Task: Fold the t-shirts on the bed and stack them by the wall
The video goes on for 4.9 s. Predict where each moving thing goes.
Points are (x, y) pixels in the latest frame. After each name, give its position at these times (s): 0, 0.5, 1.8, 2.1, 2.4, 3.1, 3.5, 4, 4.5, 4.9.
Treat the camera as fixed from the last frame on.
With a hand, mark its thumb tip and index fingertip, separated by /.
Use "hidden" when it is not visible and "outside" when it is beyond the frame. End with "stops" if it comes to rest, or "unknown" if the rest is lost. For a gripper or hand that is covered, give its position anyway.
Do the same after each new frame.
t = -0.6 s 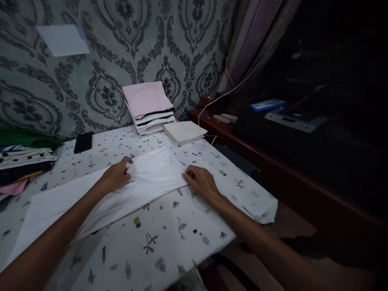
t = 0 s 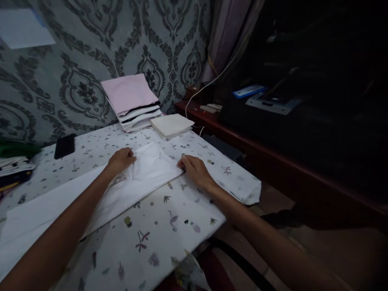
plain white t-shirt: (114, 192) (117, 188) (102, 195) (111, 191) (108, 190) (103, 193) (97, 193) (98, 193) (107, 189) (106, 190)
left hand: (133, 158)/(131, 158) (131, 152)/(130, 152) (111, 172)/(112, 172) (109, 180)/(120, 173) (74, 192)/(82, 179) (23, 233)/(33, 216) (9, 239)/(11, 243) (52, 255)/(59, 222) (8, 221)/(9, 210) (10, 210)/(2, 210)
right hand: (181, 155)/(178, 168) (179, 168)/(181, 171) (136, 162)/(133, 155) (136, 163)/(133, 157) (136, 163)/(135, 158) (92, 202)/(91, 196) (88, 194)/(88, 199) (78, 227)/(65, 217) (40, 267)/(44, 248) (2, 280)/outside

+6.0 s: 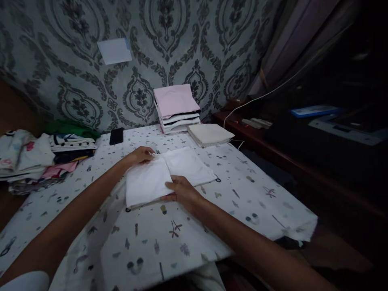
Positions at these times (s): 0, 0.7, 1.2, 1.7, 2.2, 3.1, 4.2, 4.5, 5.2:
plain white t-shirt: (164, 173) (159, 173) (149, 175) (150, 177) (151, 178) (160, 175) (164, 173) (167, 172) (167, 174)
left hand: (155, 158)/(154, 156) (128, 145)/(125, 146) (92, 154)/(89, 151) (81, 170)/(81, 168) (91, 168)/(91, 168) (153, 155)/(147, 160) (150, 175)/(152, 167) (151, 182)/(150, 169) (130, 160)/(129, 161)
right hand: (163, 184)/(159, 182) (128, 186)/(128, 191) (82, 197)/(76, 194) (84, 210)/(79, 206) (82, 216)/(78, 211) (155, 189)/(154, 188) (153, 169)/(146, 168) (148, 164)/(146, 160) (148, 165)/(147, 159)

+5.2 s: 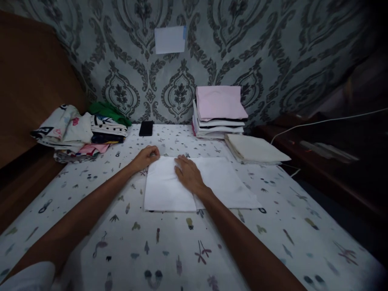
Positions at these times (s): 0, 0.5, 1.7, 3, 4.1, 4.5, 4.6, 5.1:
left hand: (159, 157)/(157, 157) (154, 155)/(155, 156) (164, 203)/(158, 202) (163, 171)/(165, 170) (183, 182)/(189, 188) (189, 180)/(194, 173) (186, 177)/(189, 169) (186, 210)/(187, 187)
right hand: (176, 167)/(175, 160) (175, 167)/(173, 160) (188, 196)/(180, 196) (193, 210)/(185, 208) (195, 207)/(191, 214) (198, 203)/(195, 212) (200, 201)/(198, 211) (167, 170)/(171, 161)

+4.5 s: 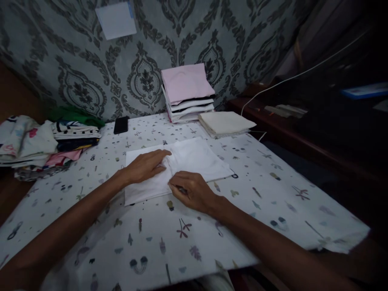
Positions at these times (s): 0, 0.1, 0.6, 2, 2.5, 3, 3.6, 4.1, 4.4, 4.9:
plain white t-shirt: (175, 167) (174, 166) (173, 166) (177, 164) (205, 163) (197, 159) (202, 160) (195, 164) stops
left hand: (163, 165)/(167, 157) (159, 163)/(162, 155) (164, 194)/(165, 172) (143, 170)/(141, 160) (206, 143)/(202, 138) (210, 162)/(202, 147) (221, 170)/(215, 154) (199, 165)/(201, 155) (183, 145)/(185, 139) (202, 176)/(199, 158)
right hand: (171, 184)/(171, 192) (172, 182)/(173, 191) (142, 161)/(147, 152) (158, 144)/(154, 140) unknown

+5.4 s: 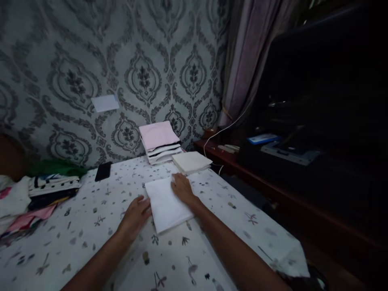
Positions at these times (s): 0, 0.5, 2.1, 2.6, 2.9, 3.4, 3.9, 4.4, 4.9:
plain white t-shirt: (169, 202) (167, 196) (192, 165) (191, 163) (189, 162) (185, 163) (189, 164) stops
left hand: (151, 198)/(147, 197) (160, 192)/(158, 174) (178, 155)/(175, 154) (179, 159)/(176, 156) unknown
right hand: (173, 183)/(171, 176) (174, 174)/(175, 171) (209, 158)/(205, 154) (208, 162)/(207, 157) (207, 159)/(204, 153) (197, 158)/(195, 154) (183, 162)/(180, 158) (171, 180)/(168, 176) (111, 237)/(101, 230)

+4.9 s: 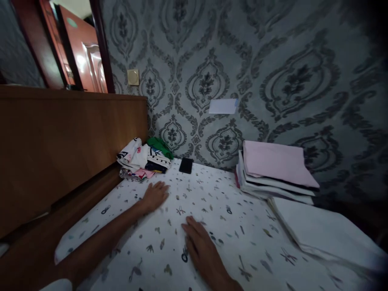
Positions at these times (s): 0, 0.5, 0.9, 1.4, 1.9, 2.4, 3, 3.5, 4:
white t-shirt with colorful cartoon print: (140, 155) (140, 155) (140, 156) (141, 154) (182, 211) (185, 223) (200, 236) (206, 239) (200, 231)
left hand: (166, 193)/(168, 187) (126, 155)/(129, 154) (140, 145)/(137, 142) (136, 147)/(138, 145) (177, 188)/(170, 187) (182, 229)/(181, 228) (161, 205)/(155, 205) (194, 230)/(203, 234) (195, 183)/(195, 181)
right hand: (190, 239)/(183, 224) (186, 243)/(179, 227) (186, 243)/(177, 228) (188, 245)/(179, 230) (193, 232)/(203, 208) (198, 227)/(202, 213) (245, 226)/(247, 216) (216, 284)/(216, 247) (220, 259)/(224, 261)

